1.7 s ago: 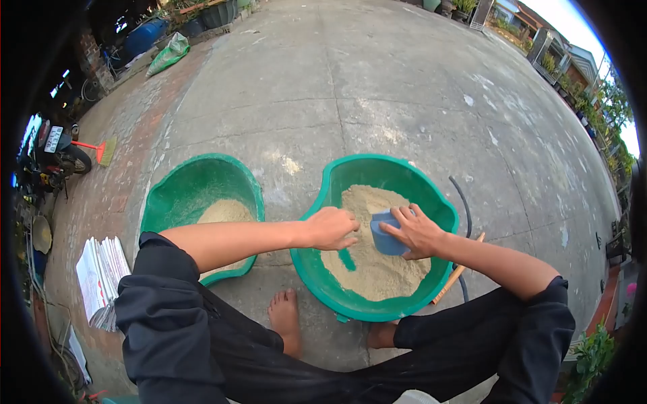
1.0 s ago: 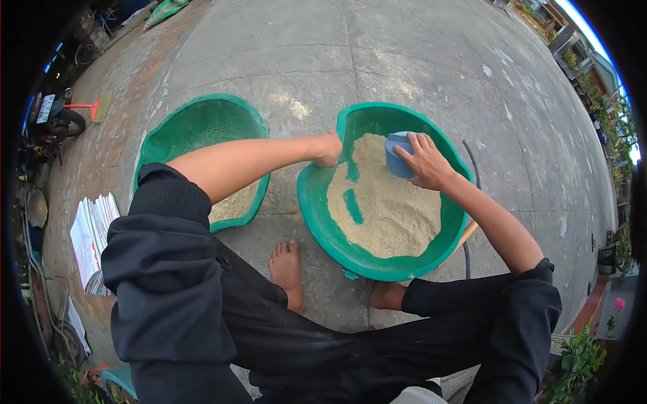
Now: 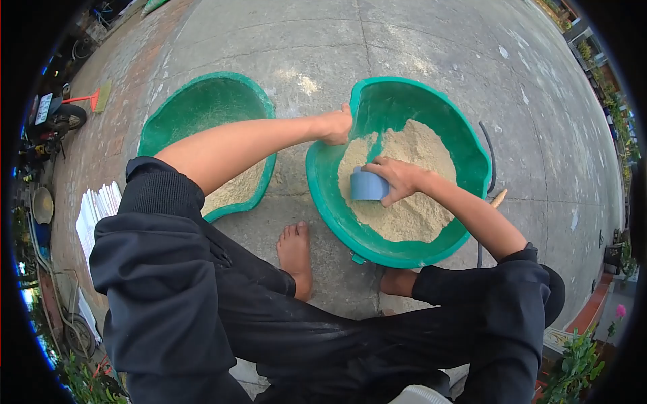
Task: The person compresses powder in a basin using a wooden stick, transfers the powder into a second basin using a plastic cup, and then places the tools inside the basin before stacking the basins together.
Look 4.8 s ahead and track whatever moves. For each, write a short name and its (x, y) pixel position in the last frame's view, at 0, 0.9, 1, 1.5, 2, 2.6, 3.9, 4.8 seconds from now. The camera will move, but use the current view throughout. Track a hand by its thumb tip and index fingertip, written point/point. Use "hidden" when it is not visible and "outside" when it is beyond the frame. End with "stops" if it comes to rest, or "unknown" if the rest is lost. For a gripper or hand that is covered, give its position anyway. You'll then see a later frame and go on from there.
blue plastic cup: (369, 185) (390, 201) (389, 206) (396, 181) (330, 125) (185, 118) (433, 140) (423, 160)
left hand: (342, 137)/(342, 102) (369, 207)/(389, 180) (364, 218)/(381, 193) (397, 161)/(397, 172) (328, 99)/(330, 110) (165, 138)/(170, 125) (349, 128)/(363, 84) (352, 127)/(361, 91)
right hand: (387, 203)/(365, 170) (395, 219)/(390, 183) (394, 223)/(387, 191) (409, 162)/(388, 169) (348, 92)/(324, 106) (197, 138)/(174, 138) (445, 164)/(427, 142) (428, 184)/(421, 148)

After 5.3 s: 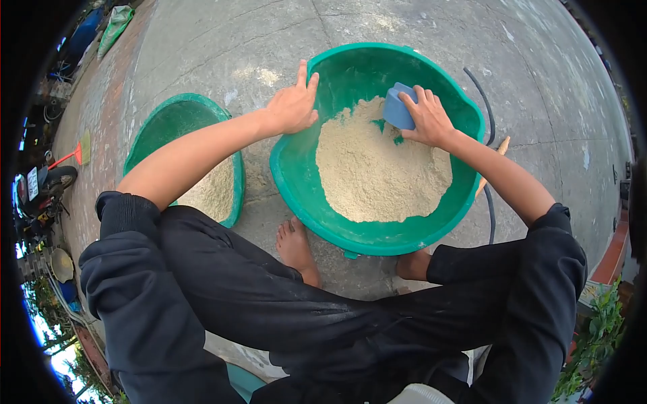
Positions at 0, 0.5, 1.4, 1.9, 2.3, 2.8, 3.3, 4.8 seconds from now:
blue plastic cup: (401, 107) (365, 183) (328, 138) (170, 162) (145, 164) (265, 130) (438, 133) (380, 202)
large green plastic basin: (378, 149) (377, 151) (372, 156) (372, 156) (372, 156) (372, 156) (380, 151) (361, 174)
left hand: (314, 110)/(314, 73) (313, 113)/(315, 76) (297, 105)/(296, 125) (157, 172)/(164, 140) (145, 179)/(129, 167) (243, 150)/(237, 117) (295, 132)/(302, 129) (289, 159)/(303, 139)
right hand: (405, 131)/(401, 92) (374, 202)/(366, 168) (333, 96)/(308, 118) (182, 187)/(172, 137) (165, 167)/(131, 178) (314, 140)/(247, 122) (451, 158)/(435, 117) (397, 223)/(378, 186)

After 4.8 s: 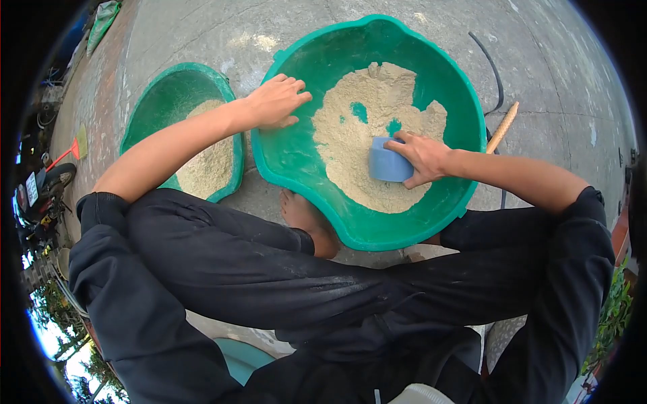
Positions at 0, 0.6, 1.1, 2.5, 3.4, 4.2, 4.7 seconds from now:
blue plastic cup: (390, 160) (385, 166) (357, 137) (174, 1) (409, 97) (397, 83) (402, 76)
left hand: (293, 118)/(307, 97) (296, 128)/(305, 108) (312, 109)/(315, 115) (169, 51)/(155, 11) (391, 107)/(412, 70) (377, 104)/(386, 67) (382, 99)/(394, 61)
right hand: (410, 182)/(388, 143) (391, 143)/(377, 145) (361, 103)/(343, 121) (246, 27)/outside (419, 128)/(415, 80) (417, 111)/(409, 76) (431, 115)/(399, 93)

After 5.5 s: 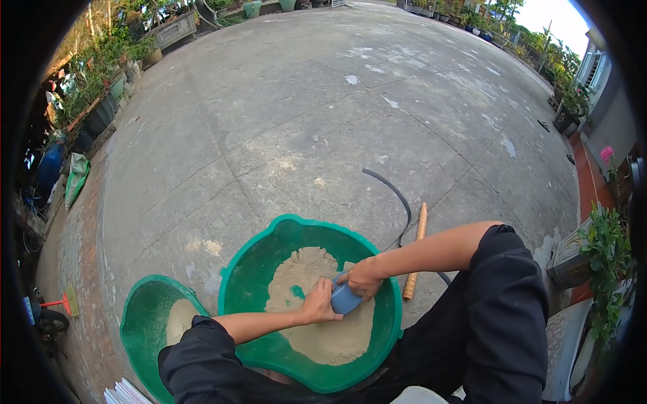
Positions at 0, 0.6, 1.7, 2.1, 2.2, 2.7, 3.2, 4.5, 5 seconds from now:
blue plastic cup: (345, 296) (326, 272) (346, 309) (339, 320) (342, 328) (321, 309) (191, 310) (151, 291) (299, 256)
left hand: (340, 316)/(331, 288) (322, 294)/(314, 268) (339, 327)/(333, 301) (338, 335)/(329, 313) (341, 335)/(335, 320) (301, 296)/(318, 296) (168, 297)/(186, 293) (151, 312)/(140, 284) (291, 280)/(294, 250)
right hand: (368, 299)/(364, 292) (359, 286)/(329, 277) (361, 298)/(329, 276) (366, 325)/(338, 301) (364, 328)/(337, 307) (316, 293)/(321, 295) (186, 298)/(189, 289) (318, 239)/(282, 239) (354, 247)/(332, 230)

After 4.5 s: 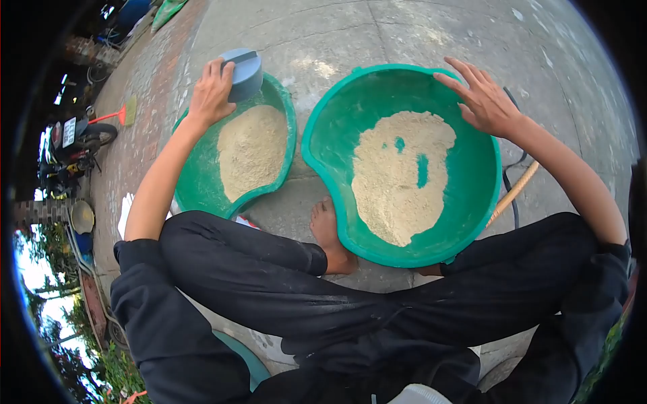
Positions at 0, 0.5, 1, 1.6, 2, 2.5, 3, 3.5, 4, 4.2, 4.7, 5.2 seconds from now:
blue plastic cup: (241, 75) (429, 108) (447, 136) (419, 130) (438, 138) (424, 203) (401, 173) (389, 172) (389, 215) (408, 203) (420, 157) (417, 165)
left hand: (228, 99)/(232, 63) (405, 127)/(429, 99) (434, 157)/(440, 120) (408, 148)/(409, 115) (423, 156)/(429, 123) (407, 210)/(418, 184) (398, 153)/(397, 164) (377, 186)/(378, 155) (389, 211)/(382, 203) (398, 188)/(400, 197) (405, 139)/(414, 144) (403, 146)/(414, 154)
right hand: (468, 99)/(438, 73) (481, 137)/(471, 107) (487, 154)/(476, 109) (485, 149)/(474, 104) (485, 150)/(475, 105) (482, 151)/(471, 107) (480, 156)/(469, 112) (482, 156)/(469, 113) (479, 157)/(465, 116) stops

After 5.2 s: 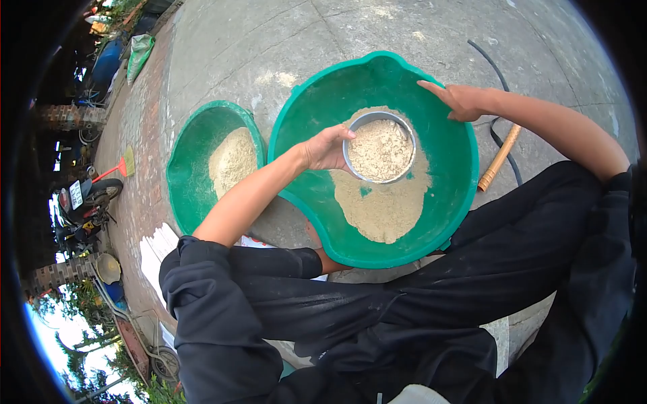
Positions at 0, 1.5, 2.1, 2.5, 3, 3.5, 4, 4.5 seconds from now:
blue plastic cup: (379, 146) (191, 169) (196, 161) (273, 117) (378, 134) (384, 131) (415, 143) (408, 114)
large green plastic basin: (374, 160) (373, 160) (368, 160) (373, 157) (373, 157) (373, 157) (371, 154) (339, 80)
left hand: (354, 133)/(376, 136) (208, 188)/(186, 162) (207, 178)/(181, 156) (248, 133)/(265, 99) (366, 132)/(370, 121) (365, 133)/(368, 102) (305, 94)/(295, 85) (265, 46)/(262, 39)
right hand: (450, 117)/(419, 80) (454, 114)/(415, 82) (443, 103)/(409, 67) (357, 128)/(301, 50) (401, 152)/(396, 115) (399, 154)/(392, 110) (422, 154)/(412, 115) (425, 129)/(413, 88)

